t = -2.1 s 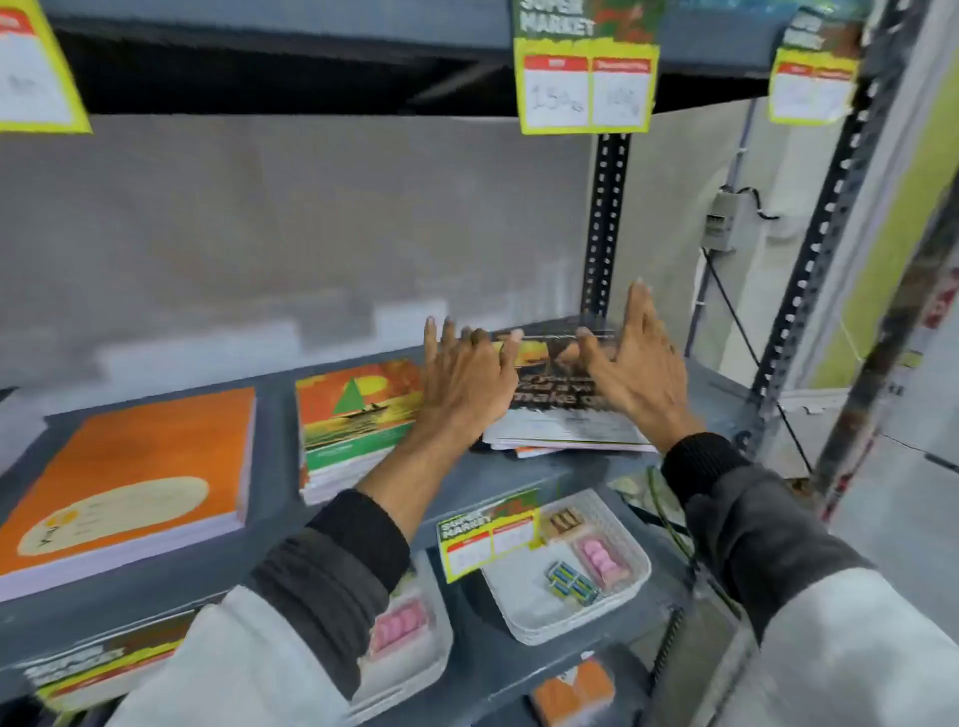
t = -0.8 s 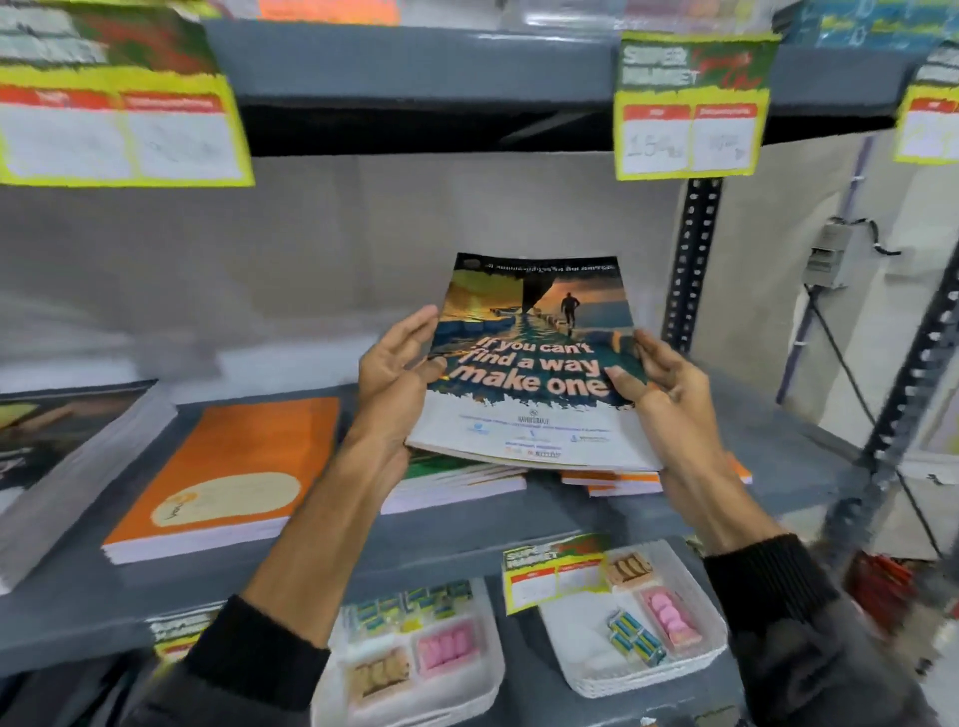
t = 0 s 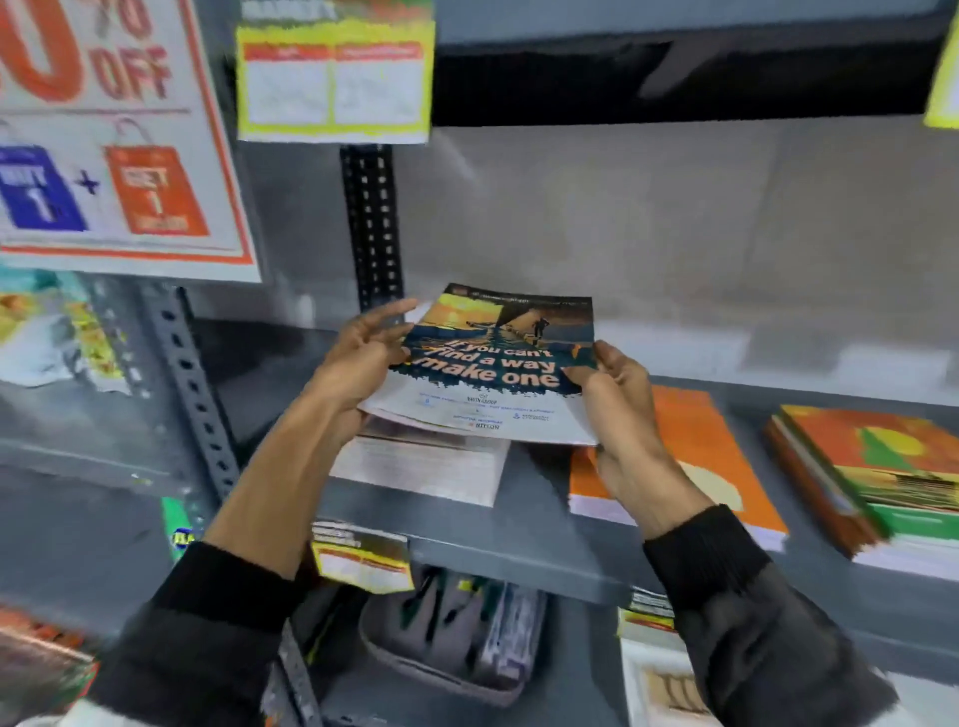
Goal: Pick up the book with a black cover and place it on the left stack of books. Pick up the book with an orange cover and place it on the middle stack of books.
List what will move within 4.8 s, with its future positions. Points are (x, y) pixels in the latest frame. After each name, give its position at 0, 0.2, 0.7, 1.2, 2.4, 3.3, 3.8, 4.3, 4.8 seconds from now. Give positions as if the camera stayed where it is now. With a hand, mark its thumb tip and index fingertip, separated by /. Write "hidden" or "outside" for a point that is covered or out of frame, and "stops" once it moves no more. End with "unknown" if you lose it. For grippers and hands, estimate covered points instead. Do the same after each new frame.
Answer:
black book with slogan cover: (491, 363) (429, 383) (448, 382) stops
orange notebook with oval label: outside outside outside outside outside (681, 427) (655, 447) stops
left hand: (401, 363)/(422, 309) (348, 382)/(375, 331) (443, 310)/(426, 279) outside outside (601, 428)/(626, 374) (817, 392)/(781, 353) outside outside
right hand: (571, 377)/(559, 344) (503, 388)/(483, 365) (558, 355)/(594, 331) outside outside (766, 444)/(743, 438) (907, 424)/(942, 374) outside outside

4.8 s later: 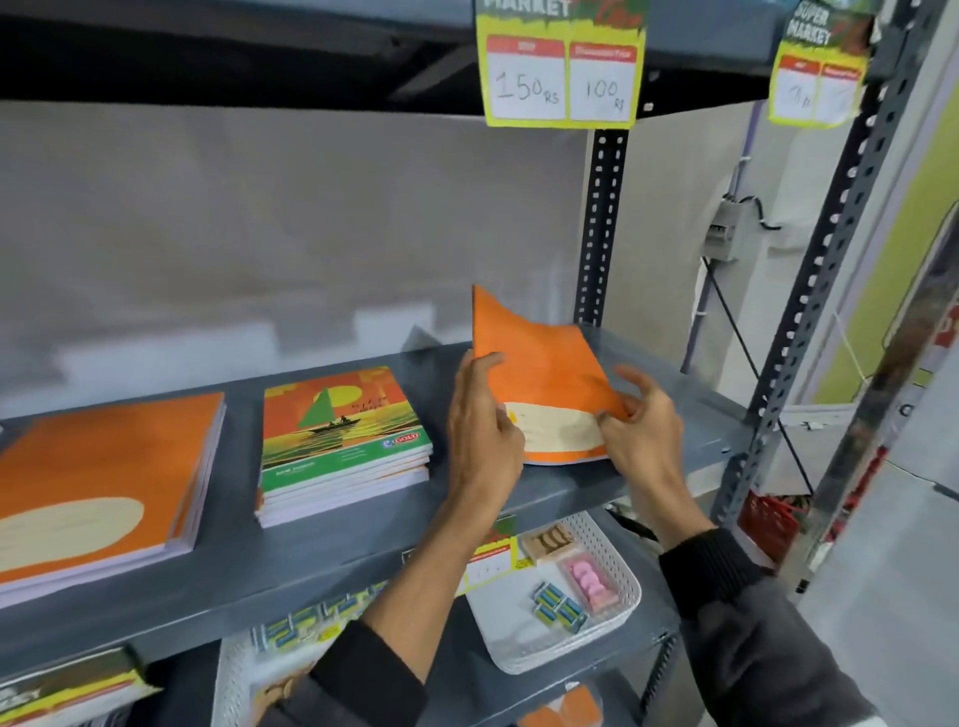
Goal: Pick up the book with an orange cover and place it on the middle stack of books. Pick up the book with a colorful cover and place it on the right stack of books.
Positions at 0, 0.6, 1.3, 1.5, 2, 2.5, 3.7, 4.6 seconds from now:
orange notebook with oval label: (545, 387) (192, 369) (98, 468) stops
colorful sailboat notebook: hidden (536, 410) (536, 410) (536, 410) (536, 410) (550, 392) (327, 411) (321, 414)
left hand: (489, 416)/(500, 355) (41, 409)/(4, 345) (117, 369)/(76, 317) (330, 330)/(295, 268) (539, 404)/(493, 393) (507, 408)/(505, 359) (289, 421)/(291, 391) (285, 473)/(258, 438)
right hand: (603, 418)/(615, 368) (238, 396)/(250, 348) (181, 391)/(230, 312) (357, 341)/(402, 259) (557, 407)/(620, 371) (581, 395)/(612, 363) (378, 397)/(379, 365) (408, 454)/(401, 418)

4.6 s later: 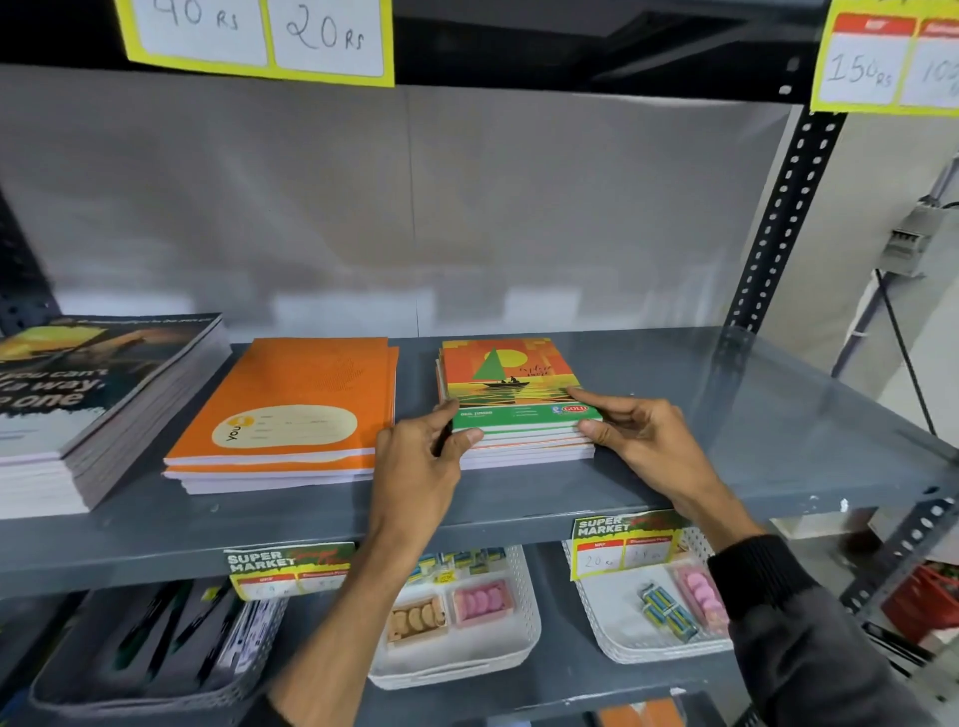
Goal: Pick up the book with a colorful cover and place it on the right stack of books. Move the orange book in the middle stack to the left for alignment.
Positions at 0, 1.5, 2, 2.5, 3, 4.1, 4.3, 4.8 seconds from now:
left hand: (478, 426)/(454, 392) (463, 439)/(450, 405) (459, 440)/(452, 410) (467, 432)/(459, 417) (455, 411)/(462, 459) (405, 316)/(420, 319) (363, 306)/(377, 307) (234, 358)/(238, 400)
right hand: (582, 431)/(574, 395) (578, 432)/(580, 404) (580, 433)/(580, 407) (582, 424)/(591, 397) (595, 394)/(587, 395) (535, 310)/(543, 306) (506, 330)/(551, 313) (331, 386)/(359, 360)

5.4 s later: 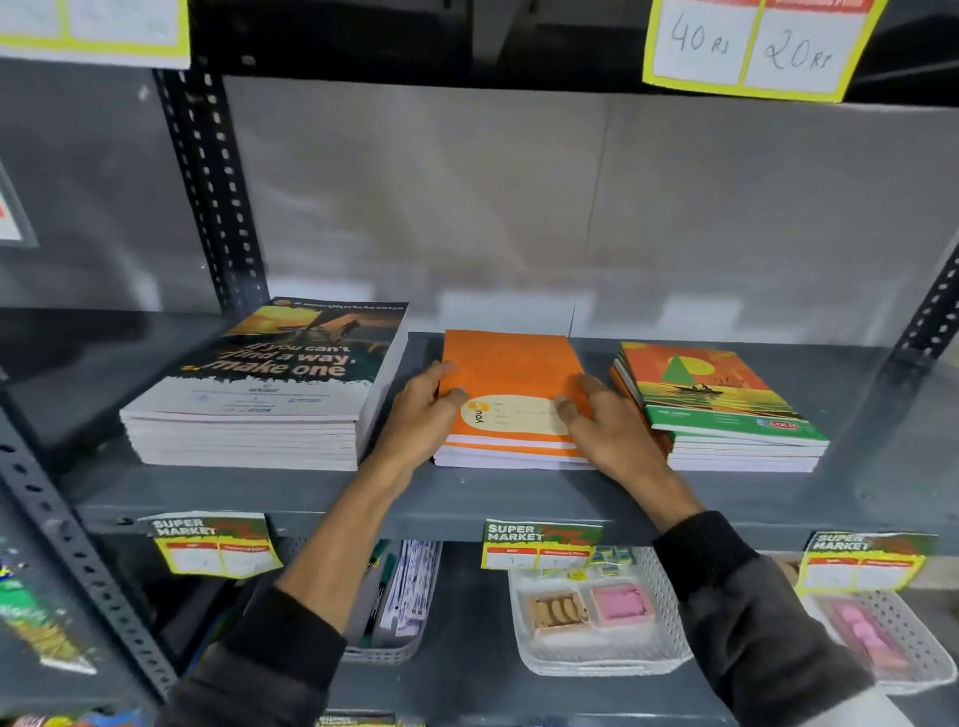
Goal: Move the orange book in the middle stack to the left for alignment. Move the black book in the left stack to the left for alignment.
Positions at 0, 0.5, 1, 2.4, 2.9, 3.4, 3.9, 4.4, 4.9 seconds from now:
left hand: (460, 387)/(456, 360) (484, 448)/(464, 396) (469, 446)/(459, 396) (458, 433)/(450, 397) (431, 351)/(470, 379) (467, 322)/(457, 302) (230, 366)/(244, 359) (146, 394)/(159, 378) (143, 398)/(144, 370)
right hand: (559, 397)/(563, 395) (555, 459)/(559, 404) (565, 452)/(564, 409) (584, 438)/(586, 397) (599, 374)/(586, 381) (528, 327)/(570, 296) (333, 380)/(353, 339) (304, 413)/(335, 376) (302, 415)/(330, 381)

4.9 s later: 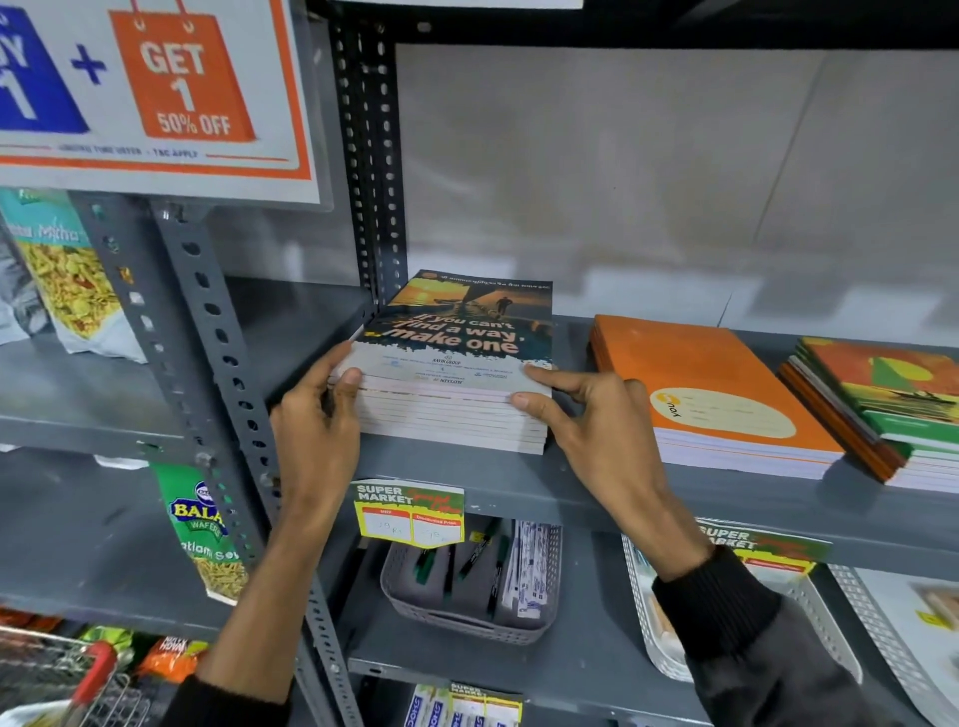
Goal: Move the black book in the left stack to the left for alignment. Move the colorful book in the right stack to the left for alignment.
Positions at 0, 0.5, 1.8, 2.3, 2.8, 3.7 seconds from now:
colorful sailboat notebook: (908, 393) (908, 393) (908, 393) (908, 393) (908, 393) (882, 393)
left hand: (352, 366)/(348, 339) (346, 371)/(348, 349) (345, 335)/(373, 338) (333, 296)/(360, 320) (804, 289)/(814, 317) outside/(932, 392)
right hand: (514, 394)/(529, 362) (516, 401)/(527, 373) (547, 350)/(535, 350) (597, 309)/(616, 289) (924, 305)/(921, 278) outside

